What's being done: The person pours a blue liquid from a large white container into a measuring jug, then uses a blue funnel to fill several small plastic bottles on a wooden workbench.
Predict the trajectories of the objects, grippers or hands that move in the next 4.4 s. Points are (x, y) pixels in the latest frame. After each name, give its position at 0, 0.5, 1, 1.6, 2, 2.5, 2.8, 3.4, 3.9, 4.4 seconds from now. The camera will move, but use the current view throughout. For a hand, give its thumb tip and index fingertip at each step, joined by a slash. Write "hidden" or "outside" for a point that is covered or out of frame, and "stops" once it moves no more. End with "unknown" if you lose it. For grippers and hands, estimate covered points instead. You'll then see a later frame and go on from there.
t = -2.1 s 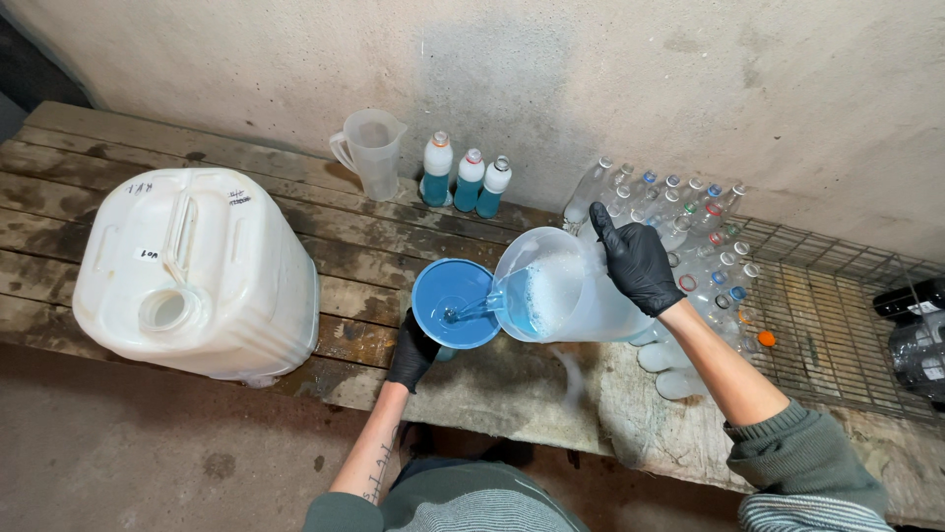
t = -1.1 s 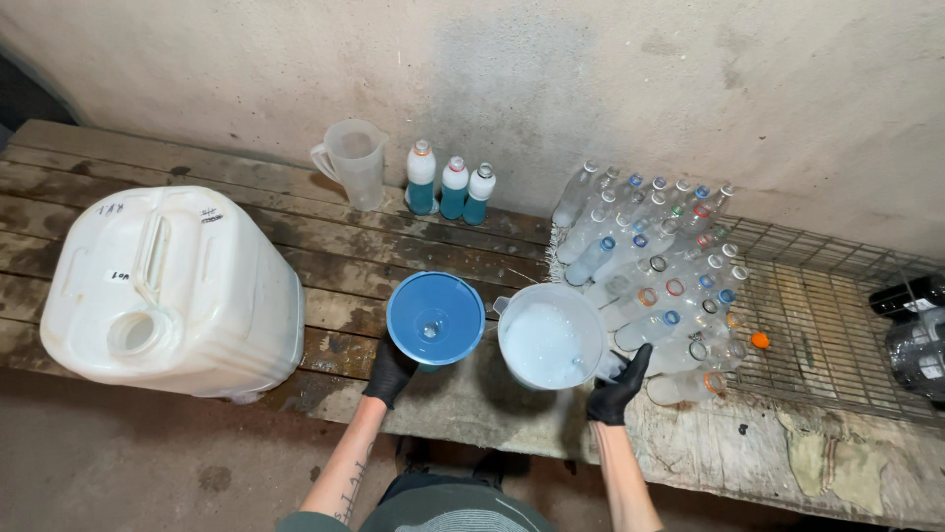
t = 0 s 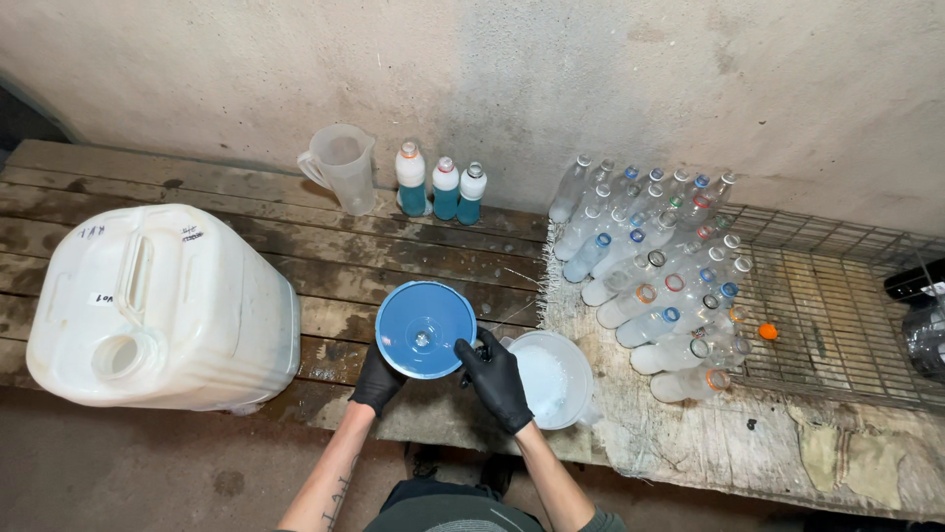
blue funnel: (425, 330) (587, 393) (584, 462) (565, 460) (569, 443) (596, 460) (596, 456) (557, 360) (432, 340) (413, 337)
small plastic bottle with orange neck ring: hidden (464, 291) (512, 214) (505, 199) (503, 190) stops
small clear plastic bottle: (669, 355) (669, 355) (669, 355) (669, 355) (669, 355) (669, 357) (654, 364) (431, 308) (409, 369) hidden
left hand: (417, 348)/(412, 327) (470, 279)/(472, 268) (511, 196)/(514, 192) (502, 172)/(505, 173) (603, 228)/(604, 219) (675, 364)/(694, 344) (647, 350)/(659, 339) (442, 317)/(432, 294) (428, 366)/(420, 344) (430, 363)/(421, 346)
right hand: (463, 341)/(474, 323) (607, 424)/(602, 416) (598, 498)/(606, 494) (578, 501)/(591, 504) (582, 486)/(588, 476) (598, 498)/(599, 483) (602, 492)/(598, 478) (576, 389)/(561, 379) (478, 356)/(481, 368) (612, 386)/(604, 373)

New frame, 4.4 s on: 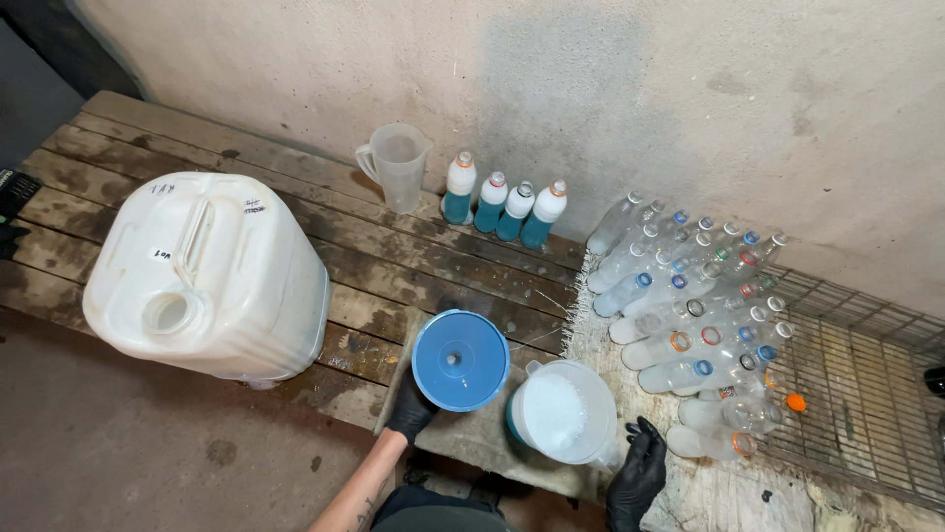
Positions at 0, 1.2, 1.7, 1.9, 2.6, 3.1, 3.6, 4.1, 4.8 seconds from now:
large translucent measuring jug: (563, 412) (572, 362) (578, 338) stops
left hand: (451, 375)/(445, 357) (458, 365)/(450, 352) (465, 357)/(457, 347) (464, 360)/(453, 351) (462, 359)/(453, 333) stops
right hand: (637, 434)/(629, 418) (678, 333)/(653, 352) (629, 281)/(629, 315) (622, 279)/(622, 313) (609, 271)/(613, 315) (612, 277)/(617, 323) (605, 277)/(612, 325) stops

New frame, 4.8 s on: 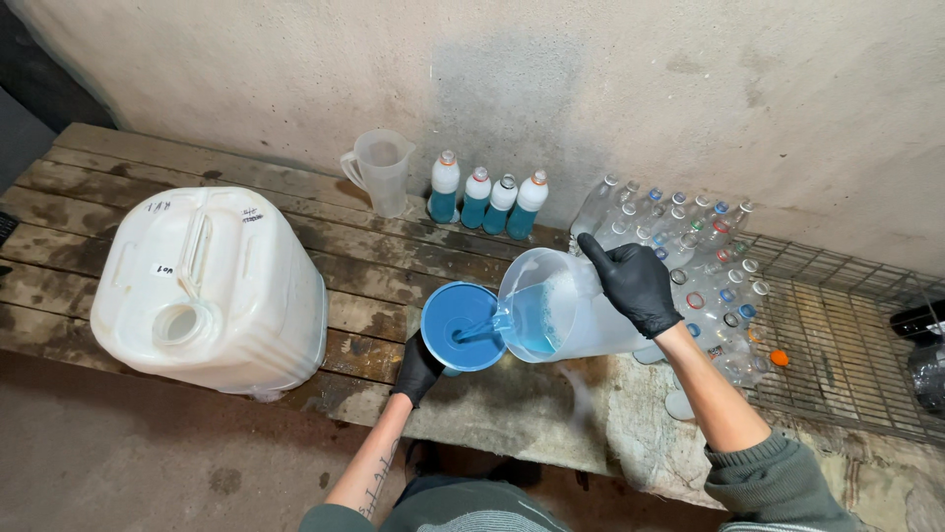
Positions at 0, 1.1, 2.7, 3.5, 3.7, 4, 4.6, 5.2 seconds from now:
large translucent measuring jug: (567, 306) (563, 305) (560, 377) stops
blue funnel: (462, 327) (462, 327) (462, 327) (613, 404) (603, 411) (579, 428) (548, 450) (564, 449)
small clear plastic bottle: hidden hidden hidden (515, 288) (537, 270) (556, 235) (561, 232) (559, 223)
left hand: (455, 346)/(446, 324) (456, 347)/(446, 324) (449, 350)/(439, 325) (530, 280)/(529, 272) (548, 254)/(550, 251) (567, 222)/(567, 208) (585, 214)/(586, 202) (721, 406)/(739, 409)
right hand: (586, 239)/(601, 288) (577, 237)/(597, 286) (608, 386)/(613, 376) (627, 440)/(629, 434) unknown

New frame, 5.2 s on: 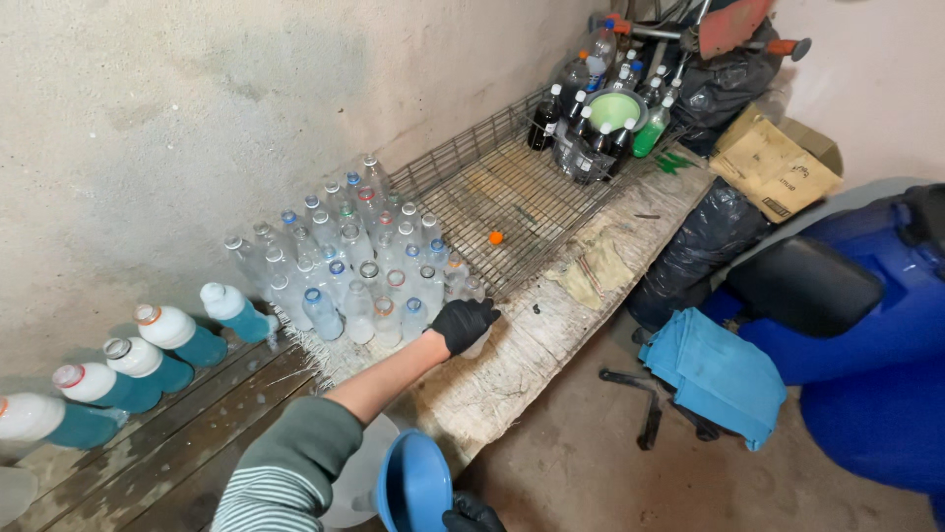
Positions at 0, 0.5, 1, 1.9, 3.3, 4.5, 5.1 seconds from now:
large translucent measuring jug: (363, 470) (363, 470) (363, 470) (363, 470) (299, 439) (237, 467) (239, 467)
blue funnel: (422, 483) (424, 476) (371, 449) outside outside stops
small plastic bottle with orange neck ring: (474, 337) (440, 348) (175, 456) hidden hidden hidden hidden
left hand: (478, 329)/(488, 319) (417, 346)/(433, 327) (174, 491)/(149, 463) outside outside outside outside

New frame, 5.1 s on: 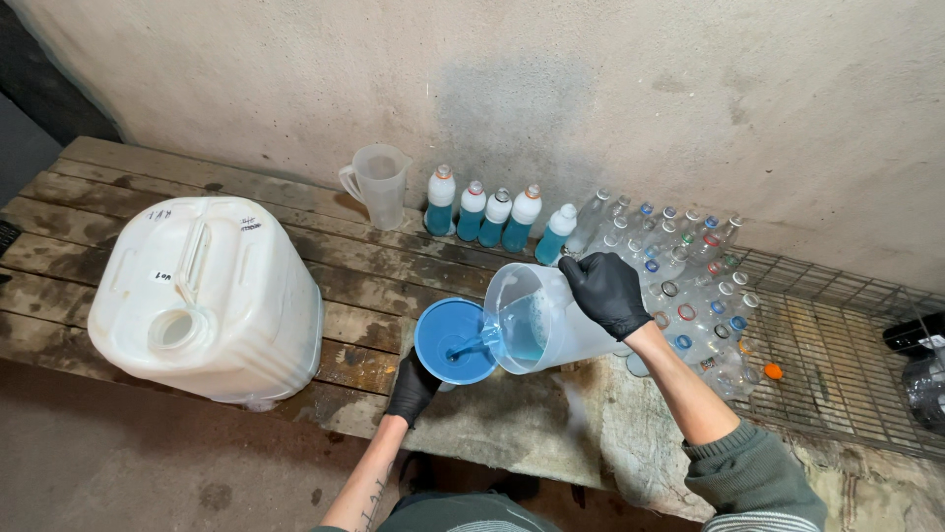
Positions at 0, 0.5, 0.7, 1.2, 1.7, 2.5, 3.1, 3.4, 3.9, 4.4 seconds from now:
large translucent measuring jug: (546, 318) (546, 319) (545, 318) (544, 318) (546, 321) (543, 324) (568, 356) (565, 388) (550, 383) (550, 383)
left hand: (452, 361)/(434, 342) (453, 362)/(434, 344) (451, 362)/(434, 346) (448, 363)/(435, 347) (449, 365)/(436, 348) (449, 366)/(435, 350) (446, 368)/(436, 349) (442, 371)/(439, 358) (437, 371)/(435, 366) (447, 375)/(439, 354)
right hand: (565, 258)/(579, 296) (562, 258)/(578, 297) (560, 259)/(574, 297) (557, 258)/(570, 296) (560, 258)/(574, 298) (559, 264)/(572, 301) (644, 354)/(634, 364) (624, 417)/(615, 428) (585, 373)/(589, 369) (486, 350)/(484, 341)

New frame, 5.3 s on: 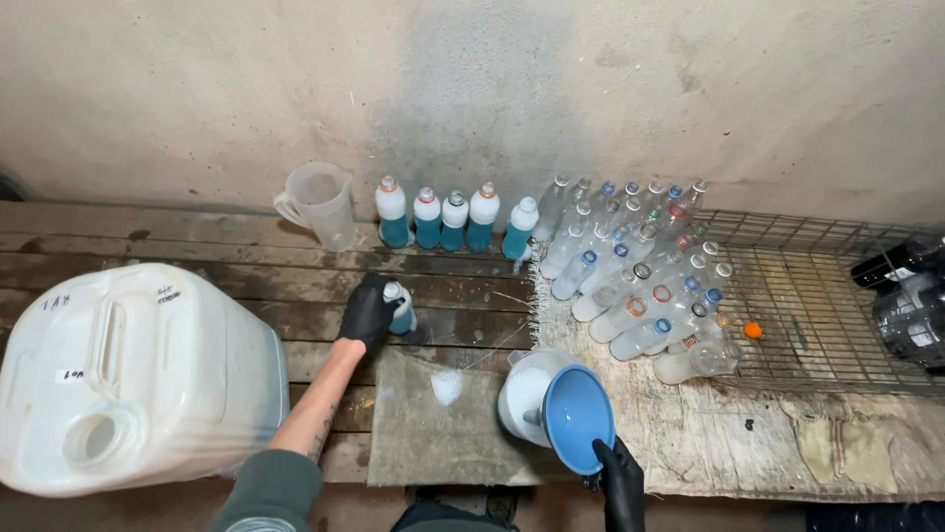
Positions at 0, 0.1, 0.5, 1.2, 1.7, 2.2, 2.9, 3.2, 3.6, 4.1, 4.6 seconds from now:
blue funnel: (577, 420) (577, 425) (581, 437) (553, 436) (566, 440) (557, 424) (563, 376) (513, 366) (480, 351) (465, 342) (454, 345)
small plastic bottle with orange neck ring: (399, 309) (392, 281) (387, 247) stops
small clear plastic bottle: (694, 362) (694, 362) (694, 362) (694, 362) (692, 364) (687, 343) (415, 377) (434, 382) (434, 385) (431, 382) (433, 391)
left hand: (397, 298)/(399, 295) (392, 276)/(392, 269) (386, 232)/(381, 223) (614, 308)/(622, 295) (716, 354)/(732, 352) (672, 323)/(685, 301) (414, 365)/(412, 342) (427, 384)/(418, 362) (439, 387)/(430, 365) stops
right hand: (600, 443)/(596, 431) (596, 446)/(591, 438) (598, 456)/(599, 452) (579, 461)/(583, 449) (588, 458)/(589, 429) (592, 454)/(580, 431) (595, 403)/(579, 405) (548, 390)/(540, 405) (514, 373)/(515, 396) (502, 362)/(501, 383) (492, 365)/(484, 364)

